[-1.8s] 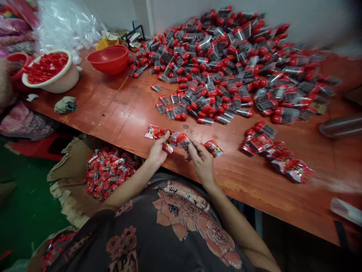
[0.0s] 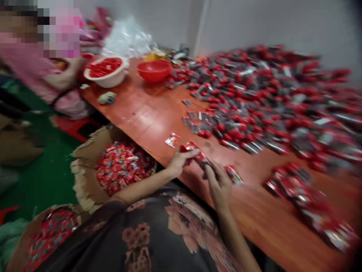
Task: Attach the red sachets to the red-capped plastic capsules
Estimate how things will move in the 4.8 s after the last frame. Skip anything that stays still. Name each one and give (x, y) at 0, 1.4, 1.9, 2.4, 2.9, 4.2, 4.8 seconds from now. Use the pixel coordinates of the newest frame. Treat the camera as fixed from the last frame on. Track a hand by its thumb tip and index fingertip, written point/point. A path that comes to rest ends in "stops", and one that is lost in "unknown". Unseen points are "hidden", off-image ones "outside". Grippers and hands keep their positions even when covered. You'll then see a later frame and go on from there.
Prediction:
bunch of red sachets: (189, 150) (200, 158) (203, 154) (208, 163) (208, 164) (199, 154) (195, 149)
red-capped plastic capsule: hidden (215, 165) (216, 164) (223, 171) (222, 172) (212, 158) (225, 171)
red printed sachet: hidden (212, 152) (213, 154) (212, 164) (217, 166) (206, 152) (223, 170)
left hand: (202, 151)/(195, 155) (213, 160)/(206, 165) (218, 164)/(208, 165) (219, 172)/(211, 172) (220, 168)/(216, 171) (210, 155)/(207, 153) (200, 148)/(198, 145)

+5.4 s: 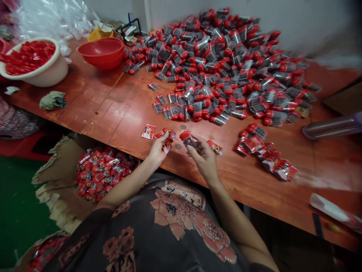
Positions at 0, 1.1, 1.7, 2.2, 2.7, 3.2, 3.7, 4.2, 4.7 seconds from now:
bunch of red sachets: (166, 139) (171, 138) (173, 142) (176, 146) (173, 147) (172, 141) (171, 144) (175, 147) (178, 151)
red-capped plastic capsule: (188, 139) (190, 148) (192, 147) (195, 147) (192, 150) stops
red printed sachet: hidden (179, 137) (185, 133) (188, 134) (184, 135) (182, 141) (182, 139) (181, 142) (184, 138)
left hand: (170, 131)/(168, 133) (187, 144)/(181, 140) (189, 144)/(182, 142) (193, 146)/(186, 142) (187, 142)/(182, 145) (185, 138)/(180, 143) (183, 140)/(179, 144) (191, 151)/(185, 147) (191, 151)/(186, 149)
right hand: (189, 146)/(191, 133) (189, 153)/(188, 141) (193, 153)/(195, 141) (195, 154)/(198, 144) (195, 155)/(197, 144) (193, 155)/(192, 145) (194, 156)/(193, 146) (190, 160)/(192, 148) (192, 159)/(194, 148)

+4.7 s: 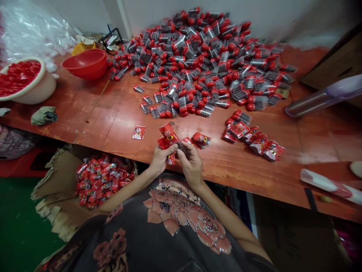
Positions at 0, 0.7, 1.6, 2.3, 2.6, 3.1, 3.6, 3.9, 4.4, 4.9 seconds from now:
bunch of red sachets: (165, 146) (162, 142) (165, 151) (159, 144) (154, 138) (158, 134) (156, 141) (163, 145) stops
red-capped plastic capsule: (178, 144) (181, 143) (178, 147) (184, 143) (182, 145) (180, 142) (183, 137) (180, 140) (177, 144) (177, 144)
red printed sachet: (169, 133) (175, 132) (168, 139) (174, 137) (171, 139) (172, 138) (176, 131) (169, 132) (168, 134) (168, 135)
left hand: (176, 144)/(172, 143) (173, 138)/(173, 135) (178, 149)/(172, 144) (164, 136)/(163, 138) (160, 131)/(158, 133) (169, 134)/(164, 127) (163, 133)/(161, 132) (173, 138)/(169, 140) (172, 141)/(169, 141) (174, 141)/(170, 141)
right hand: (179, 152)/(180, 142) (185, 146)/(184, 141) (181, 152)/(179, 144) (187, 151)/(185, 143) (185, 151)/(183, 143) (184, 146)/(181, 139) (185, 145)/(185, 135) (180, 149)/(178, 140) (178, 148)/(178, 142) (177, 148)/(178, 142)

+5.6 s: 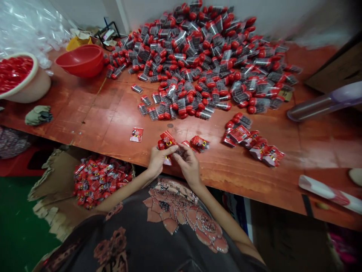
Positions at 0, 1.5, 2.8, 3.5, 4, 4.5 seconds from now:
bunch of red sachets: (164, 149) (154, 144) (153, 141) (154, 139) stops
red-capped plastic capsule: (175, 147) (194, 142) stops
red printed sachet: (168, 140) (193, 141) stops
left hand: (177, 147)/(173, 145) (161, 146)/(157, 146) (160, 132)/(158, 134) (168, 137)/(162, 138) (169, 139)/(163, 140) (173, 144)/(168, 144)
right hand: (175, 155)/(177, 143) (165, 144)/(156, 133) (169, 148)/(169, 137) (174, 148)/(173, 136) (176, 150)/(173, 138) (173, 151)/(173, 137)

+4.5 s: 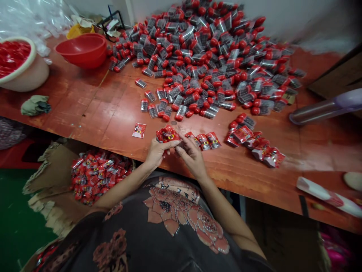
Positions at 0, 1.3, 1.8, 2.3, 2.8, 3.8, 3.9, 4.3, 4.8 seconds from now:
bunch of red sachets: (162, 136) (163, 141) (153, 134) (145, 134) (154, 134) (158, 129) (159, 129) (161, 133) (162, 133)
red-capped plastic capsule: (177, 140) (212, 141) stops
red-capped plastic capsule: (163, 116) (163, 116) (163, 116) (164, 124) (171, 134) (174, 139) (174, 139) (175, 141) (178, 140)
red printed sachet: (170, 134) (212, 139) stops
red printed sachet: hidden hidden hidden hidden hidden (164, 132) (164, 132) (169, 133) (171, 132)
left hand: (179, 141)/(173, 141) (169, 132)/(169, 131) (162, 132)/(155, 128) (149, 124)/(146, 127) (158, 125)/(153, 126) (174, 138)/(167, 128) (175, 140)/(168, 128) (178, 143)/(171, 138) (178, 140)/(171, 134)
right hand: (178, 147)/(179, 133) (201, 145)/(206, 135) (170, 129)/(163, 122) (166, 128)/(165, 126) (171, 138)/(168, 131) (177, 146)/(173, 136) (178, 145)/(175, 135) (178, 145)/(180, 142) (183, 145)/(186, 139)

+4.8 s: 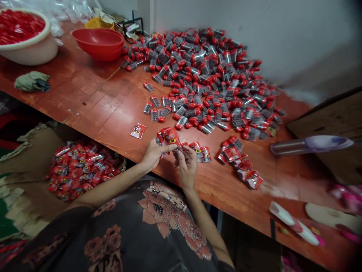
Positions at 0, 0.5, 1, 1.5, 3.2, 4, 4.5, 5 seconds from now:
bunch of red sachets: (162, 137) (162, 137) (164, 139) (163, 138) (164, 142) (159, 145) (149, 134) (149, 134)
red-capped plastic capsule: (177, 147) (180, 145) (179, 145) (182, 146) (204, 152) stops
red-capped plastic capsule: (181, 123) (181, 123) (181, 123) (181, 123) (181, 123) (181, 123) (168, 135) (168, 140)
red printed sachet: (172, 138) (179, 136) (178, 136) (183, 135) (204, 150) (207, 151) stops
left hand: (177, 146)/(171, 139) (178, 145)/(170, 138) (178, 145)/(171, 140) (174, 139)/(170, 142) (172, 140)/(170, 144) (165, 145)/(159, 146) (157, 130)/(154, 134) (154, 128)/(152, 131)
right hand: (180, 152)/(183, 147) (183, 152)/(185, 144) (182, 153)/(184, 144) (184, 151)/(185, 144) (196, 152)/(200, 144) (170, 131)/(167, 132) (169, 131)/(168, 132) (168, 140)/(165, 136)

